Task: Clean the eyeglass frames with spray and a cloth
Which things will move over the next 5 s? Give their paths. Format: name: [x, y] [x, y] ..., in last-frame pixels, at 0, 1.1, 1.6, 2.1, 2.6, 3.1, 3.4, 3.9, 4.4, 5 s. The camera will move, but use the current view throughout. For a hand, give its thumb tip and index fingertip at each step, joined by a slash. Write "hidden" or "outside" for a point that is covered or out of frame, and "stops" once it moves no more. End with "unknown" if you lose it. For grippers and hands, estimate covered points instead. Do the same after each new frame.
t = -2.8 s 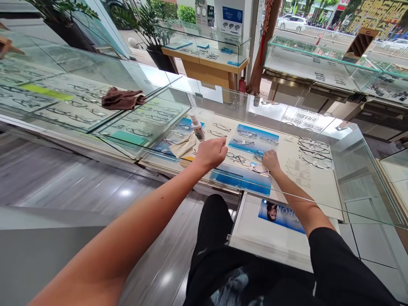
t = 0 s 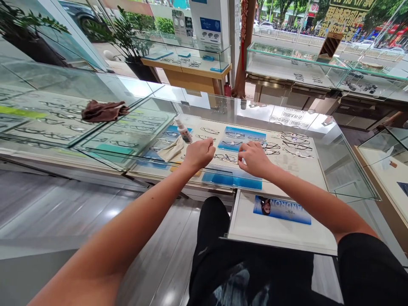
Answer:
thin metal eyeglasses: [256, 138] [256, 138] [258, 154] [260, 174] [263, 201] [267, 138] [261, 130] [264, 135] stops
right hand: [238, 160]/[240, 164] [258, 163]/[258, 161] unknown

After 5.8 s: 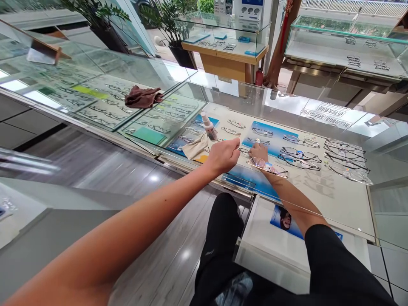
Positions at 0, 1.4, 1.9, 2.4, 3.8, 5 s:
dark thin-framed eyeglasses: [258, 143] [283, 193] [308, 250] [255, 134] [255, 142] [255, 142]
left hand: [234, 149]/[236, 151] [236, 145]/[238, 149] [236, 152]/[232, 154] [226, 151]/[224, 154] [225, 156]/[222, 156] [218, 150]/[214, 155]
right hand: [250, 150]/[250, 153] [287, 193]/[285, 196] [323, 247]/[323, 252] [263, 137]/[263, 142] [249, 153]/[250, 156] unknown

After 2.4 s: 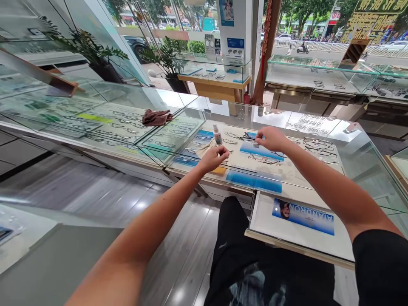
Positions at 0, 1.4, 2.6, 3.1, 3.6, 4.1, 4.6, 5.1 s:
dark thin-framed eyeglasses: hidden hidden hidden [256, 143] [272, 180] [283, 184] [264, 151] [253, 132]
left hand: [229, 154]/[226, 157] [228, 158]/[225, 159] [222, 154]/[219, 158] [221, 150]/[217, 157] [226, 150]/[223, 154] [226, 153]/[224, 156] stops
right hand: [257, 140]/[257, 144] [249, 150]/[249, 154] unknown

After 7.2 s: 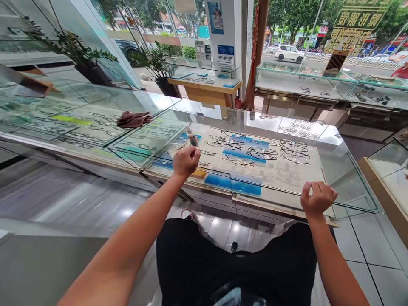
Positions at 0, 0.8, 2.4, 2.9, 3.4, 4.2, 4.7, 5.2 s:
beige cleaning cloth: [177, 153] [177, 153] [178, 149] [138, 136] stops
white drawer with black item: hidden [185, 184] [185, 184] [185, 184] [198, 193] [171, 191] stops
left hand: [198, 150]/[193, 157] [206, 161]/[202, 168] [169, 157]/[169, 159] [139, 164]/[134, 168] [188, 185]/[185, 191] [102, 248]/[117, 251] unknown
right hand: [306, 183]/[305, 189] [316, 197]/[311, 180] unknown

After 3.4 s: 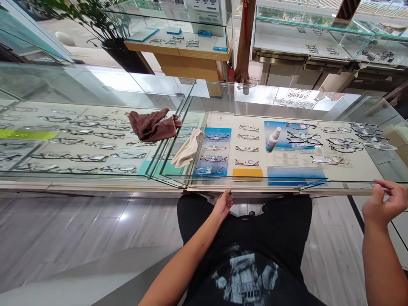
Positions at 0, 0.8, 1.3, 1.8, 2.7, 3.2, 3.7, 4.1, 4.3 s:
small white spray bottle: [273, 139] [273, 139] [273, 139] [273, 139] [273, 139] [273, 139] [258, 135] [190, 135] [188, 136]
bunch of dark red eyeglasses: [247, 156] [247, 156] [247, 156] [247, 156] [247, 153] [245, 167] [242, 185] [238, 209] [242, 211]
white drawer with black item: [245, 192] [245, 205] stops
left hand: [231, 186]/[229, 192] outside unknown
right hand: [374, 187]/[372, 183] [255, 205]/[253, 198] [245, 179]/[243, 177] [250, 161]/[249, 155] [248, 160]/[246, 145] unknown

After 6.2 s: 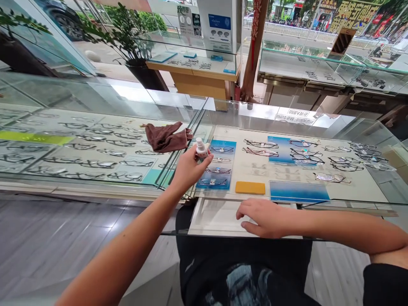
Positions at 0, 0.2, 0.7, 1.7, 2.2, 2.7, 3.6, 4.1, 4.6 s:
small white spray bottle: [201, 150] [202, 152] [200, 158] [193, 164] [193, 162] [198, 157] [200, 156] [202, 154] [203, 153]
bunch of metal eyeglasses: hidden hidden hidden [257, 144] [256, 146] [255, 162] [249, 223] [260, 116] [259, 128]
left hand: [212, 155]/[208, 155] [211, 159]/[208, 157] [209, 164]/[208, 164] [210, 165]/[205, 168] [210, 165]/[205, 168] [213, 161]/[208, 164] stops
right hand: [242, 221]/[239, 219] [243, 202]/[239, 203] [244, 176]/[240, 178] [250, 150]/[250, 142] [245, 151]/[245, 144] unknown

